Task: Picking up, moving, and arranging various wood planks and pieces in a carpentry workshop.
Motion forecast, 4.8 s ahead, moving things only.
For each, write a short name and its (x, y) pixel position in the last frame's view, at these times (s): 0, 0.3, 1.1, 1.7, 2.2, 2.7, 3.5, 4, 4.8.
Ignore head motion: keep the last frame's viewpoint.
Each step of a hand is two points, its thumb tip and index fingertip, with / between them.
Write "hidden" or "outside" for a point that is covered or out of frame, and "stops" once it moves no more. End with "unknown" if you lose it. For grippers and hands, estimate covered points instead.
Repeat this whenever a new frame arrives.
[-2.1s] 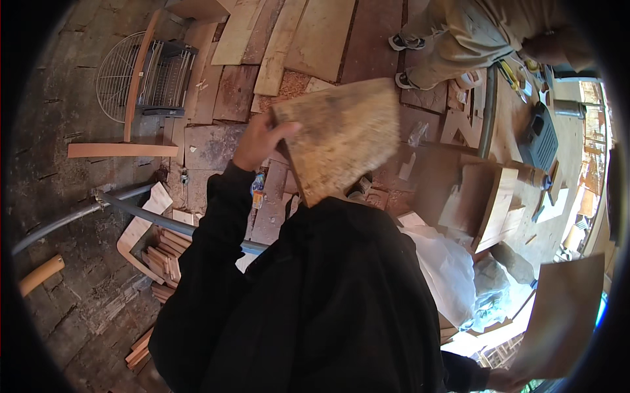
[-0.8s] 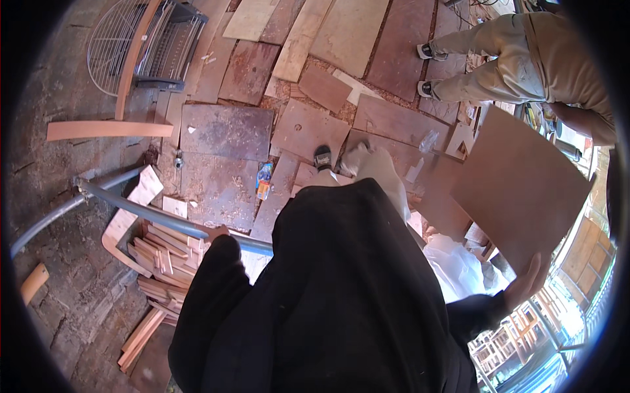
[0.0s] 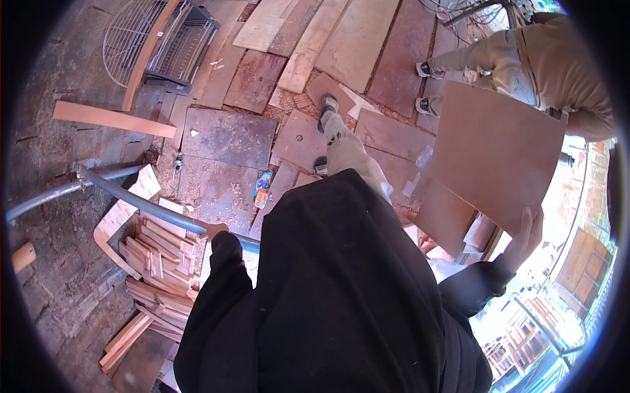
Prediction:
square plywood sheet: (495, 155) (494, 166) (481, 159) (465, 172) (468, 167) (461, 149) (453, 160) (458, 168) (431, 126)
left hand: (215, 233)/(209, 227) (216, 227)/(196, 223) stops
right hand: (531, 209)/(534, 196) (528, 215)/(531, 202) (520, 207)/(521, 193) (507, 216)/(509, 203) (510, 213)/(511, 198) (507, 195)/(507, 179) (497, 197)/(497, 183) (497, 206)/(497, 194) (484, 157)/(481, 144)

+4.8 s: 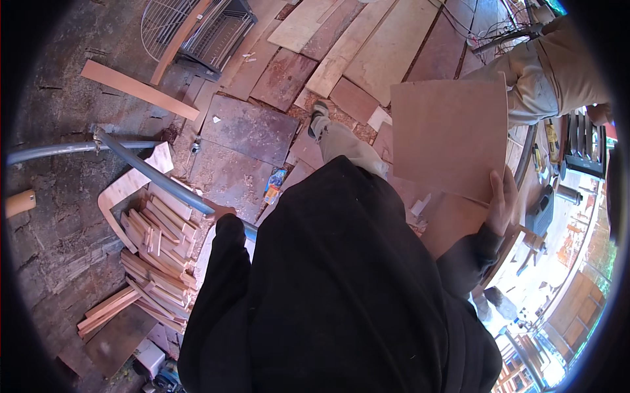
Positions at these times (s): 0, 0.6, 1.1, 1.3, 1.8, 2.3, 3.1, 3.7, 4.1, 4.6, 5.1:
square plywood sheet: (450, 138) (438, 119) (446, 144) (447, 144) (446, 139) (452, 144) (443, 138) (425, 139) (451, 173) (322, 143) (252, 173)
left hand: (227, 210)/(201, 202) (230, 210)/(204, 200) (230, 213)/(204, 202) (230, 214)/(204, 203) (230, 214)/(203, 202) (230, 213)/(204, 201) (230, 211)/(203, 201) (230, 160)/(208, 150) (359, 139)/(362, 131) (331, 158)/(331, 153) (260, 186)/(260, 184)
right hand: (497, 172)/(495, 161) (485, 154)/(484, 140) (489, 169)/(488, 158) (487, 161)/(486, 150) (490, 163)/(488, 151) (493, 169)/(492, 158) (483, 161)/(482, 149) (488, 197)/(491, 186) (490, 249)/(490, 239) (476, 279)/(484, 284) (482, 287)/(489, 282)

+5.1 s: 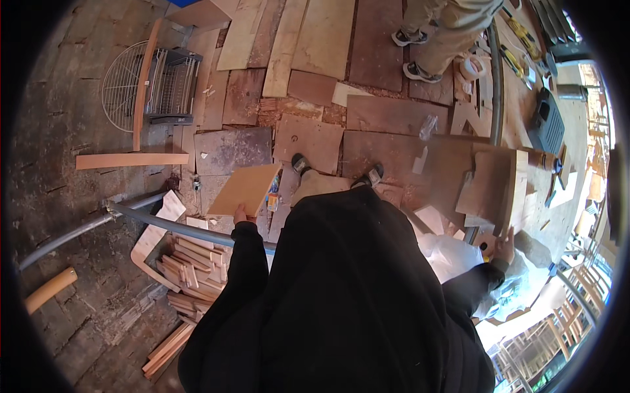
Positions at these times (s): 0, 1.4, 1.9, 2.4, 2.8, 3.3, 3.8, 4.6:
small stained brown board: (311, 87) (311, 87) (311, 87) (311, 87) (311, 87) (311, 87) (311, 87) (325, 90)
square plywood sheet: (244, 191) (226, 148) stops
L-shaped pine board: (516, 192) (233, 128) (230, 143) (249, 118) (280, 109) (296, 113) (299, 116) (286, 108)
small grooved wood block: (269, 104) (269, 104) (269, 104) (269, 104) (269, 104) (269, 104) (268, 108) (229, 132)
left hand: (238, 201)/(240, 200) (218, 159)/(238, 154) (225, 162)/(231, 159) (232, 141)/(236, 135) (264, 131)/(266, 131) (270, 118)/(267, 112) (263, 116)/(259, 103) (278, 133)/(282, 114)
right hand: (505, 234)/(512, 226) (261, 145)/(263, 150) (274, 146)/(273, 157) (317, 119)/(313, 127) (331, 120)/(331, 120) (333, 113)/(334, 111) (337, 105)/(339, 104) (335, 91)/(337, 93)

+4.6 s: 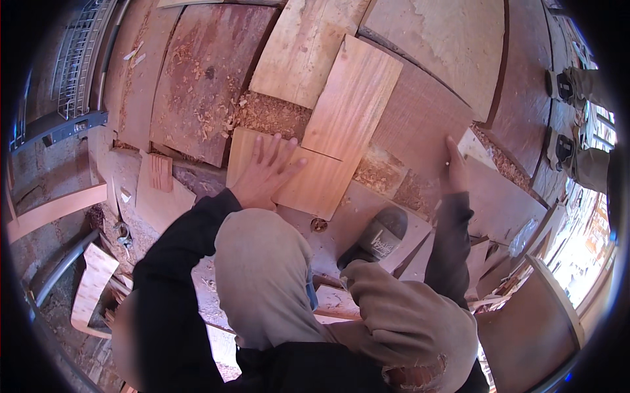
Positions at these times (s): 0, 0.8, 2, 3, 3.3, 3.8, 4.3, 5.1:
small stained brown board: (421, 120) (452, 184) (459, 285) hidden hidden (467, 290) (467, 290) hidden
L-shaped pine board: (320, 152) (325, 146) (328, 139) (319, 139) (319, 139) (319, 139) (319, 139) (314, 143)
brown board with round hole: (349, 228) (349, 228) (349, 228) (349, 228) (349, 228) (347, 236) (360, 248) (396, 242)
left hand: (279, 203)/(300, 156) (275, 190)/(292, 155) (312, 184)/(331, 151) (255, 234)/(234, 198) (278, 241)/(257, 221) (285, 235)/(259, 219) (294, 244)/(284, 234) (292, 173)/(290, 161)
right hand: (450, 140)/(444, 137) (466, 201)/(477, 189) (476, 249)/(480, 237) (439, 199)/(440, 183) (443, 193)/(446, 177) (422, 224)/(428, 212) (445, 223)/(435, 210) (471, 254)/(459, 237)

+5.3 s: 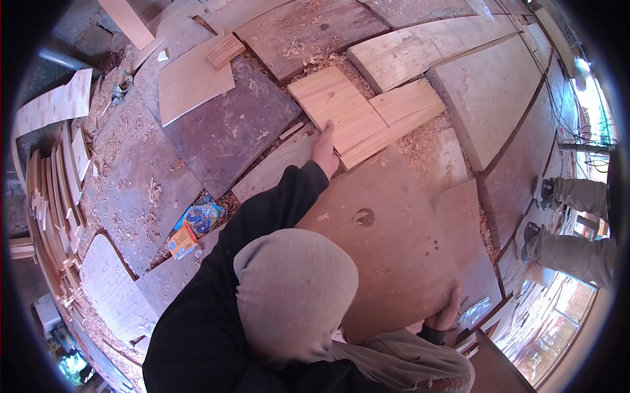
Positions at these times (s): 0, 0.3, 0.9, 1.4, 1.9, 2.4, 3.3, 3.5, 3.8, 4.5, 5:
L-shaped pine board: (362, 116) (364, 116) (347, 117) (325, 106) (315, 95) (337, 97) (339, 125) (325, 134) (312, 134) (356, 145) (382, 123)
brown board with round hole: (386, 244) (425, 250) (432, 258) (439, 263) (438, 262) (436, 261) (435, 253) (443, 259) (446, 261) stops
left hand: (330, 121)/(329, 119) (335, 122)/(334, 120) (310, 71)/(314, 80) (276, 63)/(282, 57) (274, 45)/(278, 47) (257, 67)/(267, 51) (292, 76)/(295, 93) (262, 107)/(271, 121) (261, 164)/(271, 160) (331, 141)/(328, 139) (362, 132)/(362, 133)
right hand: (461, 289)/(450, 273) (482, 315)/(475, 294) (478, 319)/(471, 301) (482, 325)/(476, 311) unknown

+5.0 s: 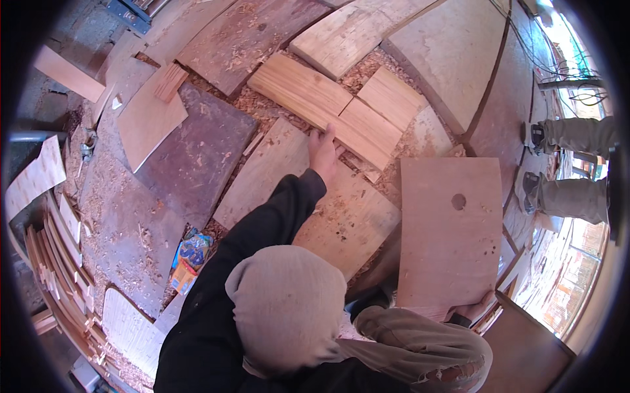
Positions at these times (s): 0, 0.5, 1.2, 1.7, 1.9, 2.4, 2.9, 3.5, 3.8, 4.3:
L-shaped pine board: (345, 110) (345, 112) (361, 119) stops
brown board with round hole: (450, 234) (451, 238) (386, 197) (324, 199) (325, 198) (323, 197) (315, 204) (313, 203) (313, 211) (318, 185)
left hand: (326, 125)/(327, 126) (320, 127)/(315, 130) (236, 158)/(242, 150) (232, 197)/(222, 186) (243, 194)/(232, 180) (245, 194)/(239, 181) (230, 219)/(226, 210) (208, 190)/(197, 176) (204, 185)/(199, 173) (228, 190)/(209, 179)
right hand: (493, 293)/(488, 279) (495, 298)/(491, 284) (486, 259)/(473, 241) (416, 206)/(420, 195) (403, 214)/(420, 198) (414, 208)/(422, 194) (404, 207)/(412, 192) (384, 192)/(386, 173) (381, 203)/(385, 185) (379, 195)/(387, 176)

